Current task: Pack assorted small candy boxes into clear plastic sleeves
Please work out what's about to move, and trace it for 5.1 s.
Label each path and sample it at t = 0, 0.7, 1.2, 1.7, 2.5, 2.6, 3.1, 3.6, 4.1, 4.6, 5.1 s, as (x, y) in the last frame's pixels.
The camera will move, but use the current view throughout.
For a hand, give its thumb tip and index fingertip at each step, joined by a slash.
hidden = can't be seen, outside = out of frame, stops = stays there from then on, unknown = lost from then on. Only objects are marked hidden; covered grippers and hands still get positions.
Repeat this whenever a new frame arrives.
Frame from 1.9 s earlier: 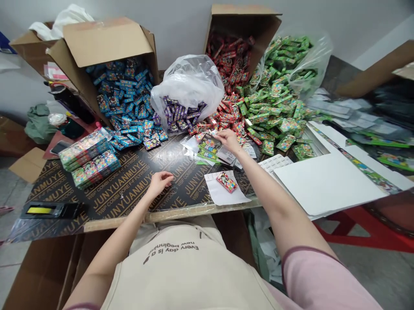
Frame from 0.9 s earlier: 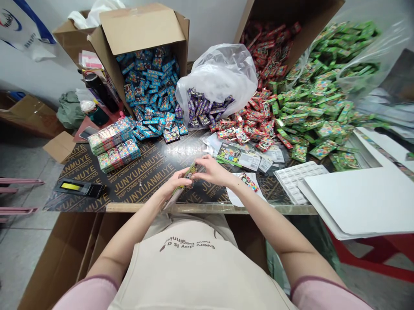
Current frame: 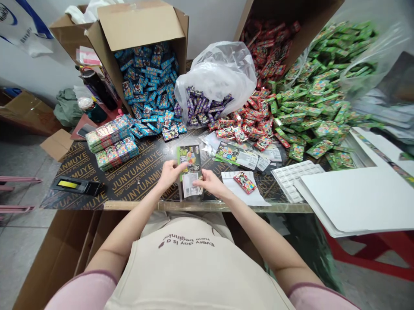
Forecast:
clear sleeve with printed card: (189, 172) (192, 177) (195, 183) (197, 185) (171, 173) (171, 172) (163, 179) (156, 177) (161, 173) (160, 176) (159, 176)
blue candy box: (182, 128) (182, 128) (182, 128) (182, 128) (181, 127) (181, 127) (187, 151) (185, 159) (183, 166) hidden hidden
purple candy box: (170, 133) (170, 133) (170, 133) (170, 133) (170, 133) (170, 133) (170, 133) (170, 133) (170, 133) (170, 135) (176, 162)
left hand: (189, 166)/(183, 170) (182, 158)/(186, 167) (193, 168)/(194, 167) (195, 172)/(196, 173) (154, 172)/(152, 171) (172, 175)/(168, 167) (180, 188)/(185, 166) (175, 180)/(174, 160) (179, 180)/(177, 152) (180, 184)/(180, 160) (179, 161)/(178, 165)
right hand: (191, 183)/(191, 177) (208, 157)/(196, 164) (204, 166)/(200, 164) (204, 168)/(202, 169) (181, 133)/(179, 124) (180, 133)/(179, 124) (193, 161)/(184, 144) (186, 170)/(185, 149) (184, 181)/(181, 157) (174, 141)/(172, 128) (181, 171)/(175, 146)

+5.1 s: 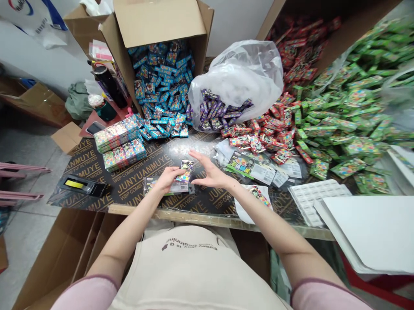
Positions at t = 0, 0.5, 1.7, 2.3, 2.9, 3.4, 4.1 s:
clear sleeve with printed card: (167, 185) (166, 184) (179, 183) (177, 185) (176, 189) (176, 189) (177, 185)
purple candy box: (186, 171) (199, 176) hidden hidden hidden hidden hidden
red candy box: (239, 141) (239, 141) (239, 141) (229, 146) (209, 174) (202, 197) (211, 188)
left hand: (189, 171)/(187, 174) (180, 196)/(183, 168) (196, 184)/(194, 164) (196, 177)/(197, 168) (201, 175)/(198, 174) (198, 178)/(197, 176) (187, 194)/(188, 165)
right hand: (190, 182)/(186, 155) (201, 185)/(198, 166) (238, 137)/(249, 127) (220, 147)/(228, 135) (211, 159)/(205, 152) (197, 199)/(197, 169) (203, 194)/(204, 171)

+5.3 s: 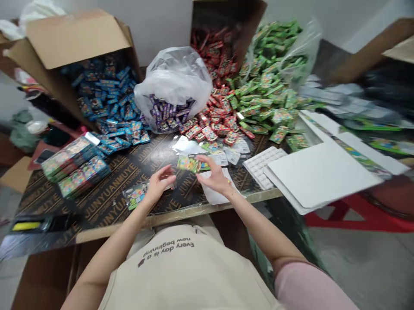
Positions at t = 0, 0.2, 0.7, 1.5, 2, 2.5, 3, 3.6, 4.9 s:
clear sleeve with printed card: (139, 195) (139, 195) (146, 190) (158, 190) (158, 195) (160, 195) (165, 197) (166, 197) (160, 202)
green candy box: (188, 163) (173, 190) (177, 171) hidden hidden hidden hidden hidden hidden
left hand: (173, 176)/(171, 166) (177, 193)/(176, 185) (162, 193)/(155, 170) (154, 171)/(155, 166) (155, 172)/(152, 169) (160, 172)/(158, 171) (161, 175)/(158, 177) (165, 178)/(170, 177) (163, 180)/(160, 182)
right hand: (199, 171)/(198, 155) (185, 187)/(175, 171) (180, 180)/(175, 162) (167, 160)/(167, 156) (167, 168)/(170, 163) (167, 168)/(170, 168) (173, 174)/(172, 175) (202, 171)/(202, 172) (158, 179)/(166, 175)

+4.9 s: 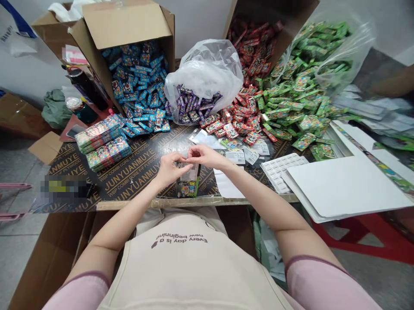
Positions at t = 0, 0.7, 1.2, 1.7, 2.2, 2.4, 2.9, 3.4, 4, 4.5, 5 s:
clear sleeve with printed card: (188, 181) (170, 176) (166, 175) (188, 176) (185, 180) (185, 180) (183, 181) (183, 182) (184, 176) (108, 150) (104, 150)
left hand: (189, 164)/(186, 165) (167, 171)/(167, 161) (183, 180)/(190, 169) (185, 164)/(186, 158) (189, 168)/(190, 166) (186, 168)/(188, 169) (182, 166)/(181, 168) (184, 167)/(180, 169) (187, 183)/(186, 179) (108, 157)/(110, 146) (137, 158)/(130, 147)
right hand: (186, 161)/(192, 160) (222, 169)/(223, 169) (226, 169)/(223, 170) (197, 157)/(197, 147) (193, 163)/(193, 156) (193, 171)/(189, 165) (183, 159)/(190, 160) (178, 162)/(186, 163) (195, 153)/(192, 151) (192, 157)/(191, 156) (195, 145)/(204, 134)

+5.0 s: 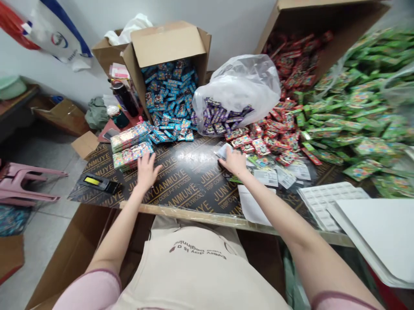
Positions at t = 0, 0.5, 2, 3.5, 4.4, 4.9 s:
clear sleeve with printed card: (256, 176) (256, 176) hidden (189, 197) (193, 184) (194, 194)
red candy box: (271, 203) (271, 203) (271, 203) (271, 203) (263, 192) (264, 196)
left hand: (160, 165)/(155, 154) (170, 174)/(169, 166) unknown
right hand: (218, 158)/(228, 148) (243, 172)/(246, 165) (193, 193)/(194, 193) (211, 182)/(214, 169) (248, 185)/(255, 177) (207, 189)/(213, 185)

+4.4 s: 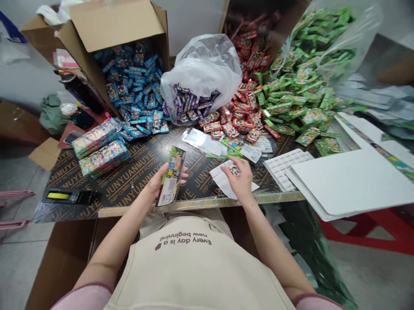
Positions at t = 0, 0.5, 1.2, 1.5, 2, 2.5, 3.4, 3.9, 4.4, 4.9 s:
clear sleeve with printed card: (172, 176) (174, 185) (176, 177) (187, 168) (180, 159) (186, 155) (186, 179) (188, 181) (187, 182) (188, 185)
left hand: (168, 163)/(182, 163) (180, 182)/(187, 177) (171, 166)/(169, 175) (183, 179)/(180, 171) (175, 169)/(177, 166) (180, 174)/(174, 171) (178, 160)/(179, 158) (181, 164)/(181, 162) (183, 168)/(182, 169) (185, 168)/(190, 169)
right hand: (222, 166)/(227, 158) (182, 179)/(189, 174) (178, 166)/(179, 154) (183, 156)/(185, 157) (183, 176)/(182, 167) unknown

